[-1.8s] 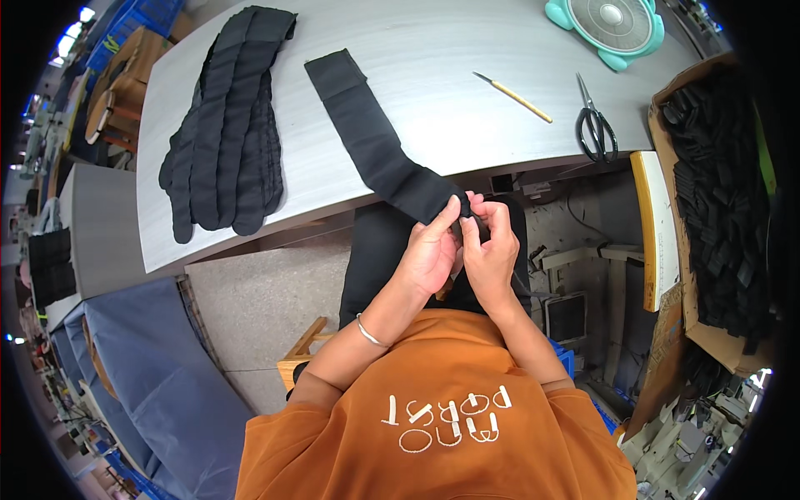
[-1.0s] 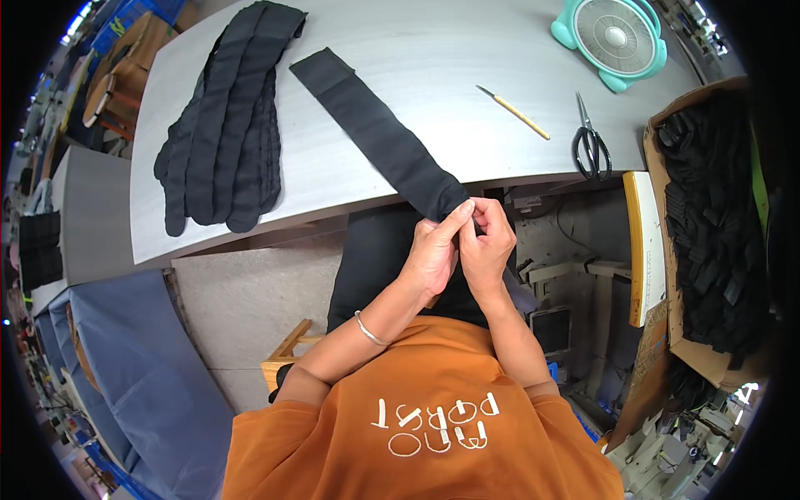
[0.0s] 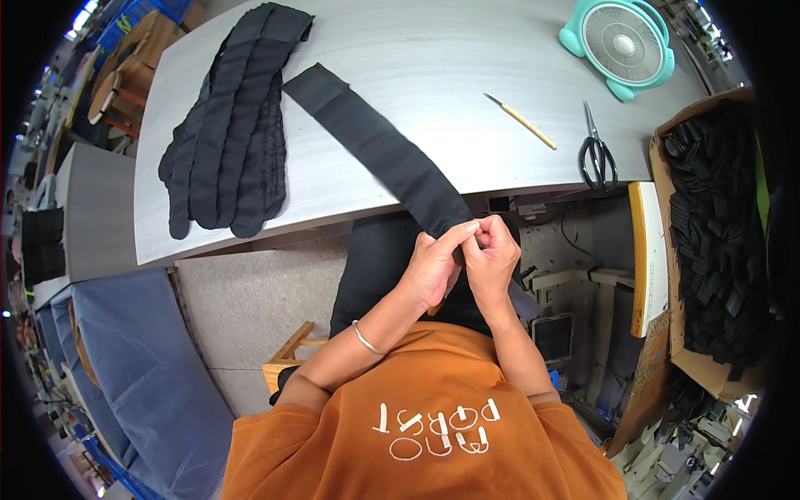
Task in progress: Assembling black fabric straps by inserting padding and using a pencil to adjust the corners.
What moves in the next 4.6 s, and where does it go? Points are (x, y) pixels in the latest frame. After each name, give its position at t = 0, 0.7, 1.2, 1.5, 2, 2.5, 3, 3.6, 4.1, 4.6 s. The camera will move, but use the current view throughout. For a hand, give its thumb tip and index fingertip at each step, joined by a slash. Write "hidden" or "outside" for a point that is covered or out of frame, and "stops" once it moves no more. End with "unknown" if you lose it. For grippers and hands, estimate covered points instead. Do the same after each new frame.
black fabric strap sleeve: (384, 150) (393, 134) (392, 128) (402, 119) (407, 131) (400, 140) (422, 139) (431, 137) (456, 136) (437, 158)
left hand: (470, 229)/(476, 228) (467, 201)/(483, 213) (450, 179)/(470, 187) (456, 175)/(474, 183) (462, 191)/(472, 204) (458, 183)/(476, 195) (462, 168)/(477, 178) (468, 163)/(484, 174) (485, 190)/(503, 208) (469, 194)/(476, 201)
right hand: (468, 228)/(475, 228) (469, 208)/(479, 205) (470, 246)/(465, 209) (460, 220)/(455, 181) (457, 253)/(460, 231) (462, 255)/(463, 219) (467, 250)/(468, 203) (478, 253)/(477, 210) (482, 245)/(485, 210) (472, 254)/(466, 215)

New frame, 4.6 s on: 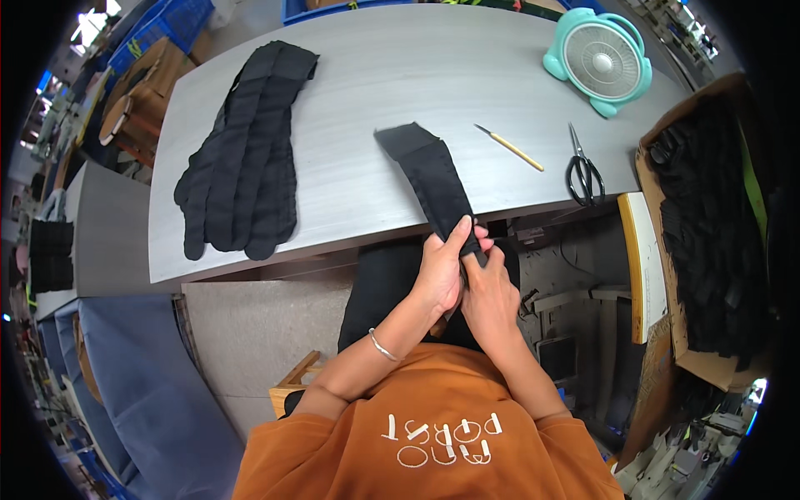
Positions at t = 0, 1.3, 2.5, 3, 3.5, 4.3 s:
black fabric strap sleeve: (438, 187) (402, 148) (435, 193) (426, 181) (447, 171) (454, 174)
gray foam padding strip: hidden (455, 244) (462, 274) (457, 278) (460, 294) (462, 285)
left hand: (467, 219)/(474, 226) (430, 174)/(445, 185) (471, 235)/(476, 242) (449, 210)/(461, 219) (468, 209)/(473, 219) (449, 205)/(481, 218)
right hand: (473, 276)/(465, 239) (460, 276)/(449, 225) (458, 287)/(459, 265) (444, 302)/(456, 263) (433, 102)/(429, 117) (437, 106)/(438, 120)

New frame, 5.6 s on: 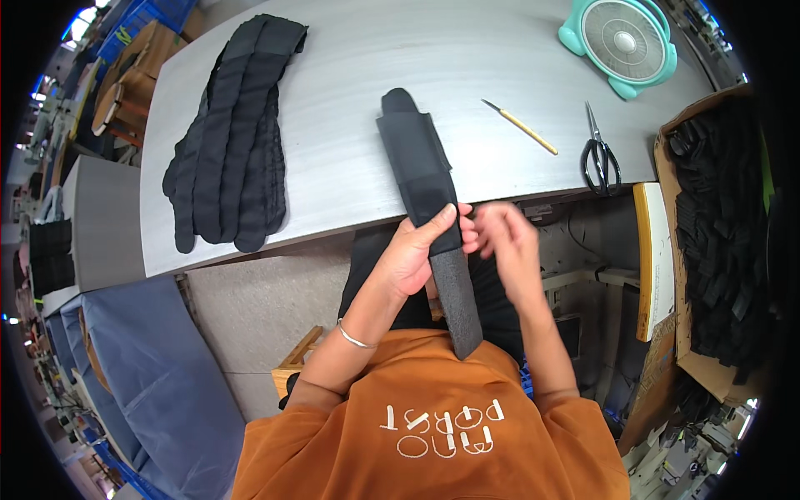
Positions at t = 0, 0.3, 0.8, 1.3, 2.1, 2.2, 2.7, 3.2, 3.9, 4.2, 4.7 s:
black fabric strap sleeve: (419, 170) (448, 174) (450, 167) (445, 173) (447, 173) (451, 173) (445, 193) (447, 178) (441, 169) (439, 181) (432, 185)
gray foam padding strip: (455, 292) (460, 299) (459, 297) (451, 310) (460, 297) (465, 298) (450, 312) (455, 302) (453, 299) (441, 318) (429, 318)
left hand: (451, 206)/(464, 210) (470, 212)/(479, 216) (474, 231)/(485, 240) (460, 255)/(474, 259) (456, 194)/(475, 208) (460, 194)/(477, 206) (404, 229)/(478, 238) (458, 216)/(478, 226) (462, 215)/(477, 221) (456, 273)/(469, 281) (447, 270)/(462, 266)
right hand: (488, 216)/(478, 219) (449, 92)/(442, 110) (435, 82)/(445, 100) (432, 77)/(449, 100) (430, 76)/(443, 83) (430, 75)/(446, 81) (427, 78)/(444, 87) (425, 72)/(436, 76) (414, 62)/(427, 66) (420, 63)/(431, 70) (422, 59)/(433, 67)

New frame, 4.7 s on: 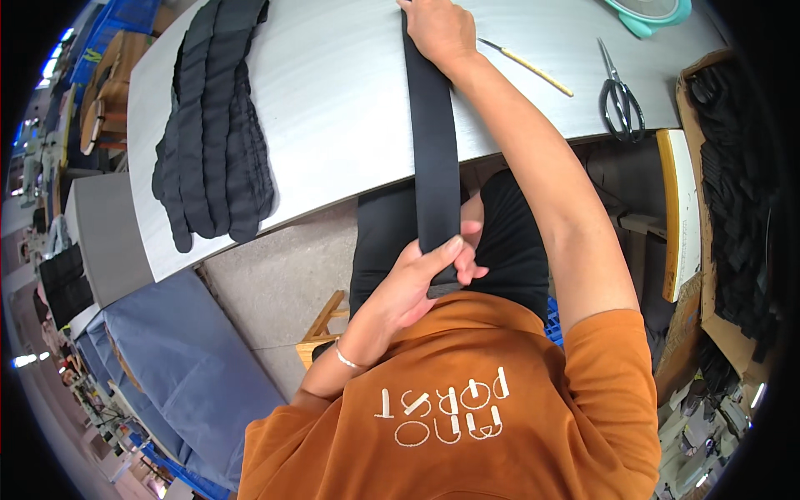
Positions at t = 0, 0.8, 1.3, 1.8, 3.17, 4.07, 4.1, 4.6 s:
black fabric strap sleeve: (434, 140) (398, 94) (417, 81) (406, 95) (387, 104) (417, 102) (415, 99) (391, 87)
left hand: (459, 236)/(476, 228) (447, 215)/(462, 212) (443, 262)/(456, 253) (428, 206)/(408, 198) (411, 130)/(435, 129) (453, 151)/(474, 150) (454, 152)/(474, 151) (449, 197)/(458, 174)
right hand: (404, 3)/(418, 10) (405, 118)/(440, 141) (417, 78)/(447, 103) (438, 178)/(443, 186) (483, 225)/(478, 217) (489, 229)/(489, 215) (487, 229)/(487, 212) (466, 221)/(460, 187)

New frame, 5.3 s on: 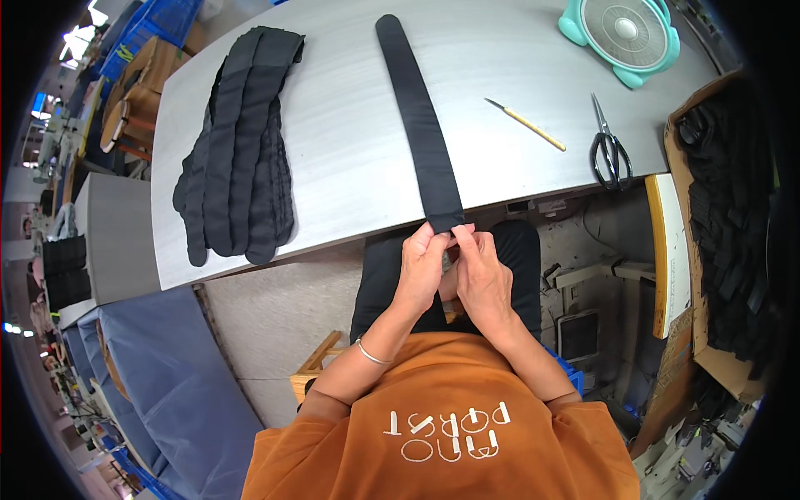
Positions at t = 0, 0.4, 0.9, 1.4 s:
left hand: (446, 232)/(461, 223) (444, 229)/(460, 226) (435, 224)/(435, 214) (445, 226)/(449, 220)

